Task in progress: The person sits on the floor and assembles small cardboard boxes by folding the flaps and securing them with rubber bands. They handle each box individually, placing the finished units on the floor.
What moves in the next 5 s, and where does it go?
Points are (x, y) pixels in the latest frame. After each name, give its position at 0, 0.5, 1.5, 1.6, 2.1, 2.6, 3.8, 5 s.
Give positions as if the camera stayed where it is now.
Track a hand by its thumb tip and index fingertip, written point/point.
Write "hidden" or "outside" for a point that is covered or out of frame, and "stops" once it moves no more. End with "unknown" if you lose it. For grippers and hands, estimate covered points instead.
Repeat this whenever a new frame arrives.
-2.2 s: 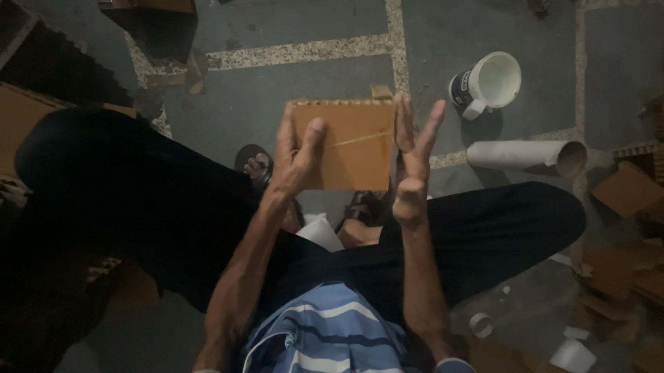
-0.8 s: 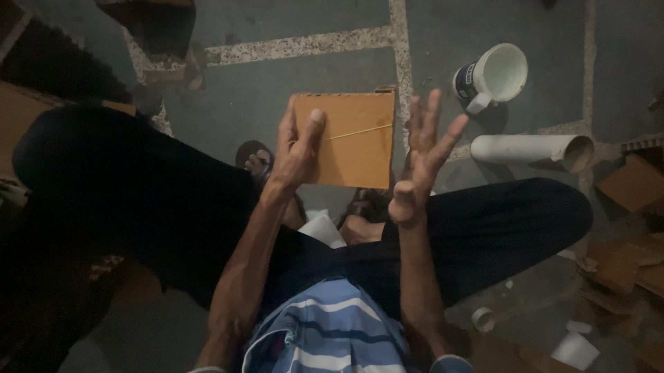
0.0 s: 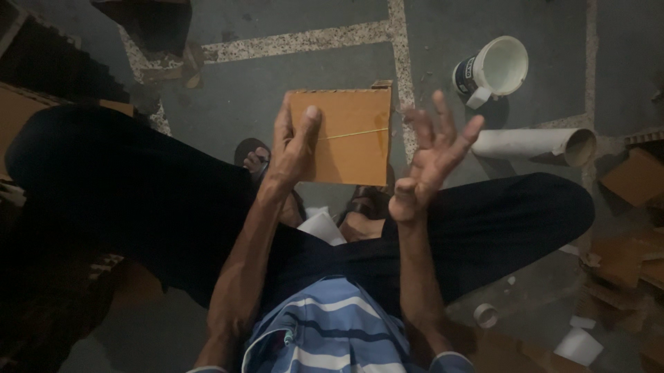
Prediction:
cardboard corner box with yellow rubber band: (340, 136) (336, 131) (335, 88) (334, 88) (352, 76) hidden hidden hidden
brown honeycomb cardboard corner box: hidden hidden hidden hidden hidden hidden (338, 87) (318, 118)
left hand: (313, 111)/(318, 97) (308, 110)/(314, 98) (323, 114)/(321, 99) (326, 117)/(330, 106) (225, 103)/(227, 95) (225, 2)/(233, 3) (281, 43)/(285, 41) (304, 95)/(299, 86)
right hand: (402, 185)/(477, 124) (410, 193)/(485, 137) (346, 129)/(357, 120) (355, 112)/(364, 105) (368, 103)/(365, 103) (549, 86)/(555, 71) (446, 88)/(405, 75) (338, 120)/(351, 103)

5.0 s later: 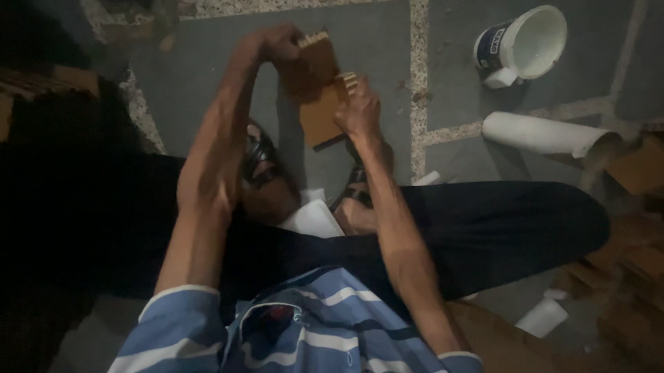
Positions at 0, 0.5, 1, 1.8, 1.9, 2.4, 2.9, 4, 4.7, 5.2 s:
brown honeycomb cardboard corner box: (320, 91) (318, 103) (321, 105) (307, 104) (306, 105) (302, 100) (309, 102) (310, 102) (309, 103) (310, 96)
red rubber band: hidden hidden hidden hidden hidden hidden hidden (417, 103) (404, 110) (381, 80)
left hand: (305, 63)/(299, 51) (312, 88)/(328, 66) (318, 86)/(332, 68) (322, 86)/(330, 67) (323, 87)/(332, 67) (327, 85)/(326, 64) (324, 80)/(322, 62) (327, 88)/(325, 66) (326, 84)/(324, 66) (326, 84)/(323, 60)
right hand: (343, 97)/(359, 77) (341, 95)/(351, 81) (333, 97)/(352, 75) (338, 90)/(346, 73) (337, 86)/(339, 78) (339, 69)/(322, 79) (350, 112)/(365, 92) (421, 104)/(414, 111) (401, 106)/(403, 107) (389, 72)/(384, 77)

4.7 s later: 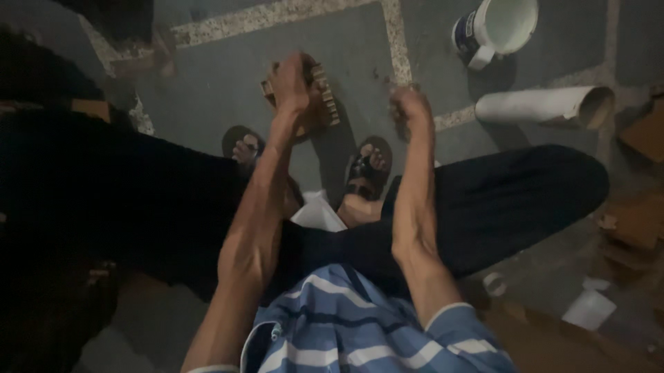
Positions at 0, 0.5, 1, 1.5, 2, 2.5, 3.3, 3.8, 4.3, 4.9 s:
brown honeycomb cardboard corner box: (303, 100) (303, 94) (308, 93) (307, 83) (304, 91) (304, 87) (306, 93) (308, 89) (304, 88) (312, 82)
red rubber band: (396, 95) (362, 65) (327, 66) (324, 57) (316, 58) (316, 55) hidden hidden hidden hidden
left hand: (315, 80)/(310, 63) (315, 80)/(309, 58) (322, 76)/(314, 57) (322, 63)/(311, 43) (322, 54)/(311, 37) (321, 59)/(314, 41) (300, 34)/(283, 18) (243, 67)/(257, 49) (237, 78)/(232, 74) (326, 70)/(284, 21)
right hand: (393, 92)/(395, 92) (367, 56)/(364, 62) (335, 66)/(334, 60) (325, 57)/(327, 52) (319, 62)/(324, 53) (321, 60)/(327, 44) (356, 28)/(358, 24) (337, 96)/(335, 26) (327, 101)/(326, 58) (331, 122)/(339, 91)

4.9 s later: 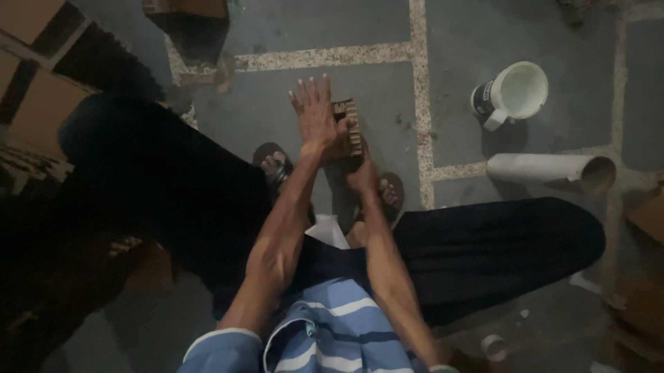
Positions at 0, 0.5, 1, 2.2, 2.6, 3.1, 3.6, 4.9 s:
brown honeycomb cardboard corner box: (337, 131) (335, 128) (344, 78) (347, 119) stops
left hand: (351, 122)/(323, 77) (354, 130)/(334, 102) (352, 115)/(341, 105) (331, 105)/(318, 74) (329, 105)/(319, 76) (331, 108)/(317, 81) stops
right hand: (347, 168)/(359, 141) (343, 153)/(361, 143) (330, 134)/(346, 134) (339, 193)/(402, 80) (332, 182)/(396, 82) stops

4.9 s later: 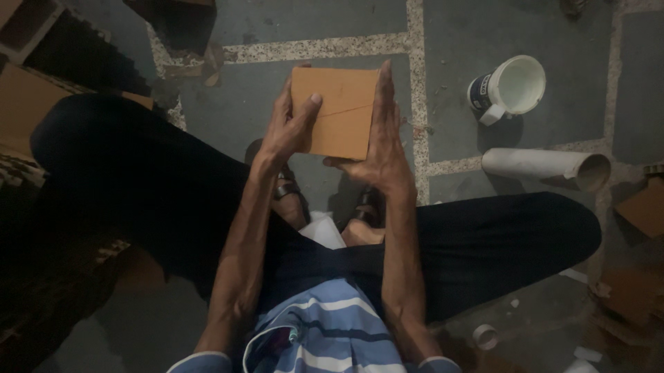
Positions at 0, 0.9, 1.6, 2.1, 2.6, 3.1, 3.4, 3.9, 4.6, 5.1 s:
brown honeycomb cardboard corner box: (334, 113) (333, 101) (334, 100) (340, 93) (353, 99) (352, 98) (351, 99) (348, 93) (356, 99) (357, 113)
red rubber band: (345, 110) (338, 98) (337, 98) (329, 94) (329, 91) (333, 96) (338, 96) (335, 95) (351, 99) (361, 115)
left hand: (318, 97)/(309, 69) (307, 87)/(307, 60) (304, 88)/(309, 63) (299, 85)/(311, 71) (303, 88)/(325, 80) (310, 88)/(333, 77) (313, 88)/(329, 76) (303, 85)/(316, 67) (318, 95)/(320, 68) (331, 101)/(325, 66)
right hand: (320, 170)/(383, 74) (327, 179)/(385, 84) (317, 178)/(379, 83) (324, 185)/(360, 95) (333, 182)/(441, 94) (336, 187)/(426, 107) (329, 177)/(415, 103) (341, 186)/(448, 103) (352, 174)/(433, 95) (392, 160)/(468, 81)

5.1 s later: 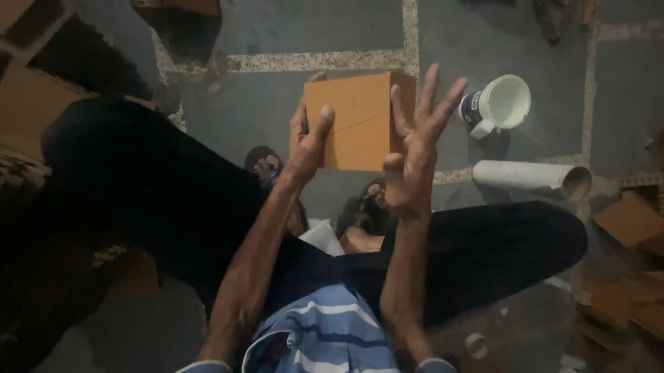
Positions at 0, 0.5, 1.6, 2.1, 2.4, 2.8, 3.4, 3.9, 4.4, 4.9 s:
brown honeycomb cardboard corner box: (357, 121) (346, 104) hidden hidden hidden hidden hidden hidden hidden hidden
brown honeycomb cardboard corner box: (176, 7) (176, 7) outside outside (290, 8) (326, 27) (329, 40) (340, 54) (358, 68) (329, 96)
red rubber band: (360, 123) (353, 104) hidden hidden hidden hidden hidden hidden hidden hidden
left hand: (332, 109)/(326, 75) (317, 101)/(307, 69) outside/(171, 19) (230, 5)/outside (321, 87)/(337, 82) (225, 75)/(280, 43) (330, 83)/(328, 64) outside (354, 52)/(362, 17) (325, 78)/(336, 53)
right hand: (396, 165)/(465, 94) (457, 140)/(510, 85) (607, 133)/(597, 128) (377, 65)/(368, 55) (336, 0)/outside (424, 42)/(415, 22) (368, 97)/(372, 75) (371, 121)/(369, 97) (371, 100)/(374, 77) (339, 90)/(347, 87)

